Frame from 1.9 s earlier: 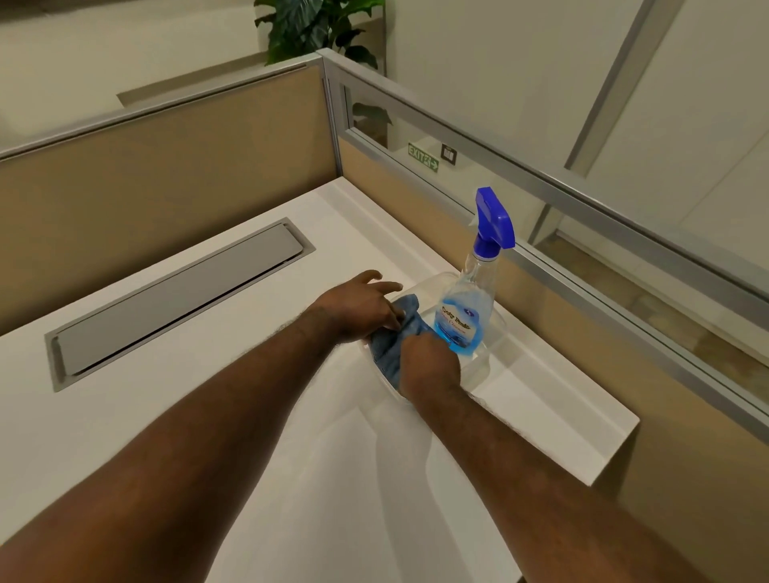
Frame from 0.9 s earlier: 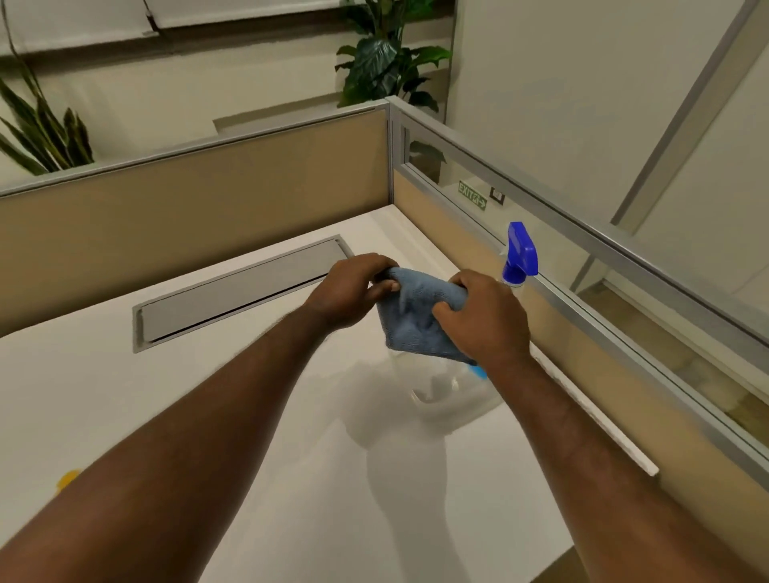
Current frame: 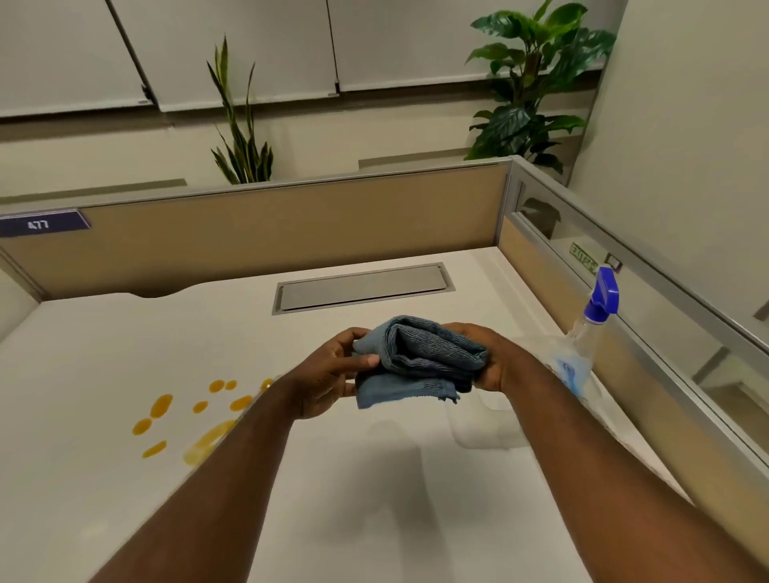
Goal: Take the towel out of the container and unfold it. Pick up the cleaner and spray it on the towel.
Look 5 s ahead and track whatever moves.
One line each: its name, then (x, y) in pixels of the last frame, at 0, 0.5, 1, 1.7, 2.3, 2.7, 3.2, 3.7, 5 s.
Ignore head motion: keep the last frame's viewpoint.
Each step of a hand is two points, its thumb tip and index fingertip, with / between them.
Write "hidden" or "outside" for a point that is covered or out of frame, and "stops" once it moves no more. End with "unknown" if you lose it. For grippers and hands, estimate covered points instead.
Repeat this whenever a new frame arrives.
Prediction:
blue towel: (415, 358) (370, 351) (354, 334) (359, 302) (350, 255) (343, 266) (338, 273) (333, 272) (303, 333)
spray bottle of blue cleaner: (583, 340) (583, 340) (583, 340) (572, 339) (417, 349) (399, 355) (392, 356) (392, 361) (405, 369)
left hand: (381, 357)/(379, 343) (343, 321)/(354, 321) (344, 298)/(350, 302) (344, 266)/(350, 267) (331, 223)/(335, 220) (322, 234)/(325, 236) (318, 242)/(322, 241) (308, 241)/(313, 241) (281, 308)/(290, 305)
right hand: (431, 343)/(431, 350) (420, 305)/(398, 333) (555, 323)/(611, 333) (577, 275)/(582, 283) (388, 266)/(392, 283) (357, 271)/(362, 285) (354, 278)/(359, 287) (368, 286)/(370, 294) (386, 330)/(433, 317)

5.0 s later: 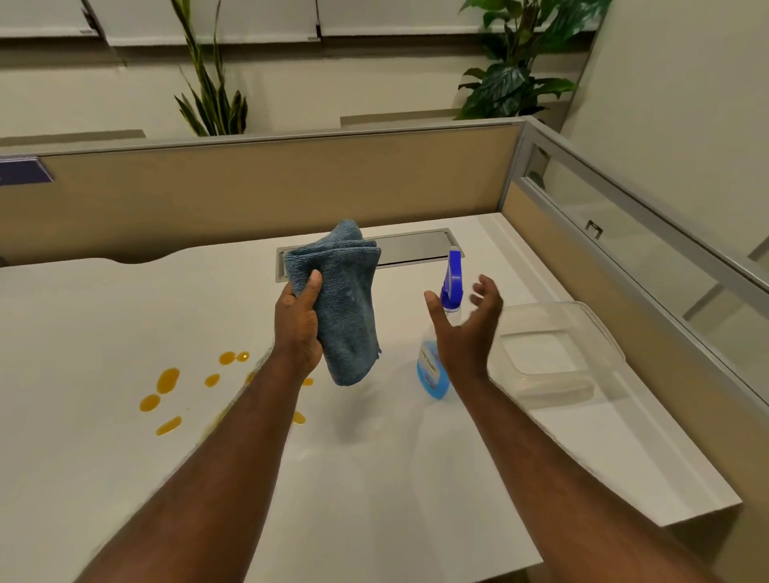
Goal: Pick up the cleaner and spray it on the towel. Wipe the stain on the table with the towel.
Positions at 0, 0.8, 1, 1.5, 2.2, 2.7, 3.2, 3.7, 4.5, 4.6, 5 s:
blue towel: (340, 301) (348, 406) (314, 422) (185, 409) (140, 440) (324, 300) (350, 365) (330, 370) (327, 370) (332, 364) (265, 357)
left hand: (318, 273)/(323, 270) (305, 364)/(318, 351) (265, 375)/(282, 361) (134, 363)/(167, 353) (98, 374)/(135, 372) (126, 416)/(101, 388) (96, 434)/(79, 409) (106, 439)/(97, 406) (100, 436)/(94, 405) stops
right hand: (434, 296)/(479, 282) (370, 363)/(382, 319) (345, 366)/(362, 329) (230, 354)/(226, 340) (147, 389)/(145, 385) (310, 306)/(325, 303) (312, 357)/(331, 341) (293, 373)/(332, 334) (297, 373)/(325, 337) (303, 362)/(332, 332) (227, 361)/(248, 330)

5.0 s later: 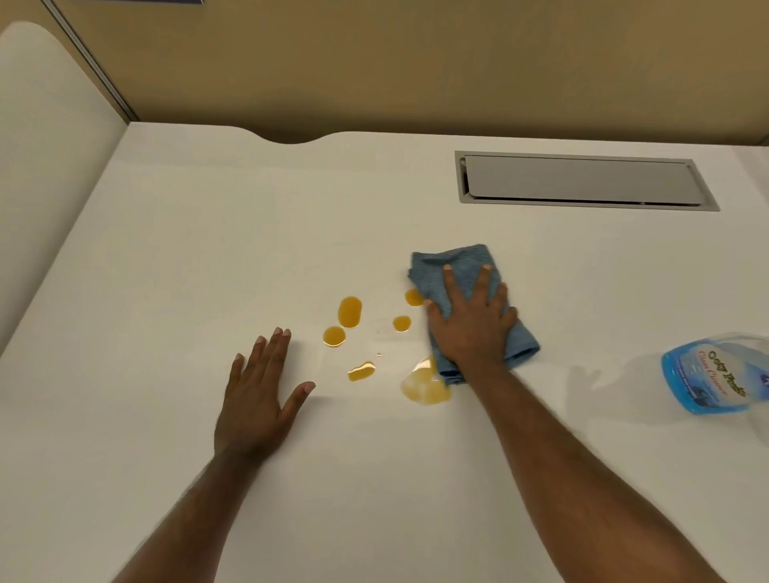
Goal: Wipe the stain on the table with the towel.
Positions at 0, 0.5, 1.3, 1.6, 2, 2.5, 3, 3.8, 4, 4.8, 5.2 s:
blue towel: (469, 310) (396, 312) (412, 395) (395, 354) (521, 427) (333, 372) (404, 303) (494, 448) (358, 447) (423, 349) (555, 412)
left hand: (307, 379)/(281, 331) (304, 382)/(276, 332) (298, 384)/(277, 336) (296, 384)/(275, 336) (297, 386)/(277, 334) (288, 377)/(263, 334) (290, 378)/(265, 335) (280, 379)/(263, 335) (245, 395)/(234, 349) (276, 401)/(264, 349) (281, 402)/(270, 349)
right hand: (422, 305)/(445, 269) (367, 308)/(393, 273) (381, 383)/(412, 347) (375, 345)/(401, 311) (485, 412)/(515, 382) (296, 368)/(322, 324) (384, 297)/(407, 271) (451, 435)/(479, 401) (320, 437)/(349, 393) (405, 343)/(428, 313) (530, 398)/(559, 374)

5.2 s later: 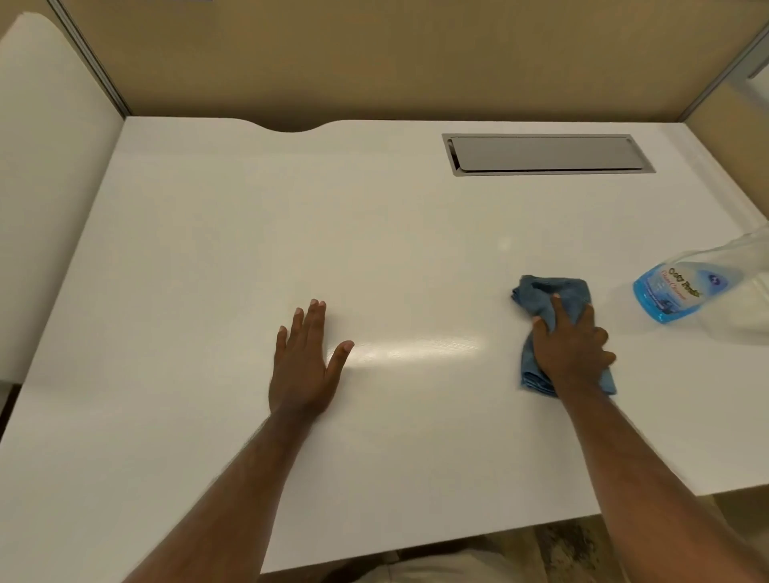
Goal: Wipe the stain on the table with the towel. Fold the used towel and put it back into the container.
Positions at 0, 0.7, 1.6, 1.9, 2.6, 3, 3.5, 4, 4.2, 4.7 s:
blue towel: (561, 332) (410, 389) (614, 333) outside outside outside outside outside outside outside
left hand: (344, 340)/(319, 303) (329, 334)/(311, 303) (601, 319)/(589, 292) (741, 341)/(730, 306) outside outside outside outside outside outside
right hand: (541, 323)/(560, 302) (385, 380)/(396, 344) (663, 314)/(624, 295) outside outside outside outside outside outside/(768, 259) outside

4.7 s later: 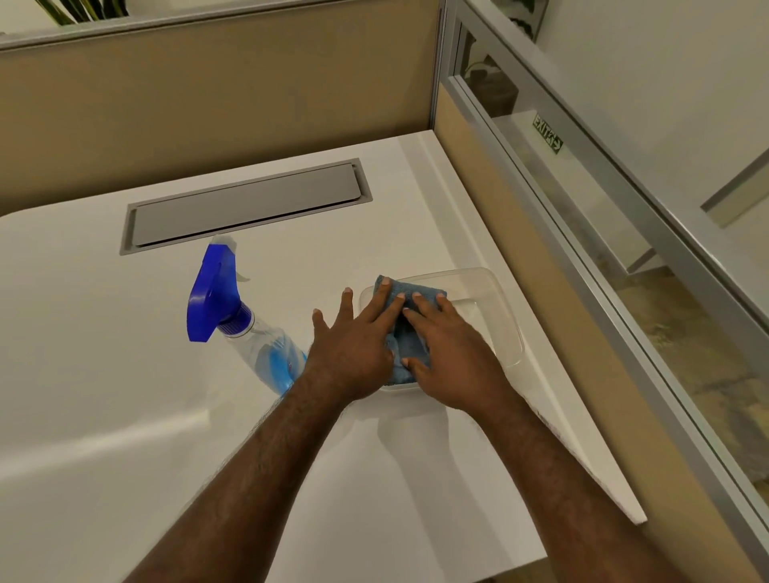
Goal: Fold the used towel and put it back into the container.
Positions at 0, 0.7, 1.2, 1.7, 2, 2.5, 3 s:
spray bottle of blue cleaner: (255, 337) (255, 337) (255, 337) (275, 330) (289, 332) (500, 235) (481, 296)
left hand: (397, 345)/(398, 288) (404, 358)/(399, 313) (331, 479)/(314, 412) (297, 431)/(254, 381) (300, 427)/(262, 376) stops
right hand: (402, 357)/(405, 304) (400, 368)/(394, 325) (228, 366)/(278, 302) (246, 350)/(286, 323) (260, 348)/(305, 313) (457, 248)/(512, 225) (451, 298)/(498, 278)

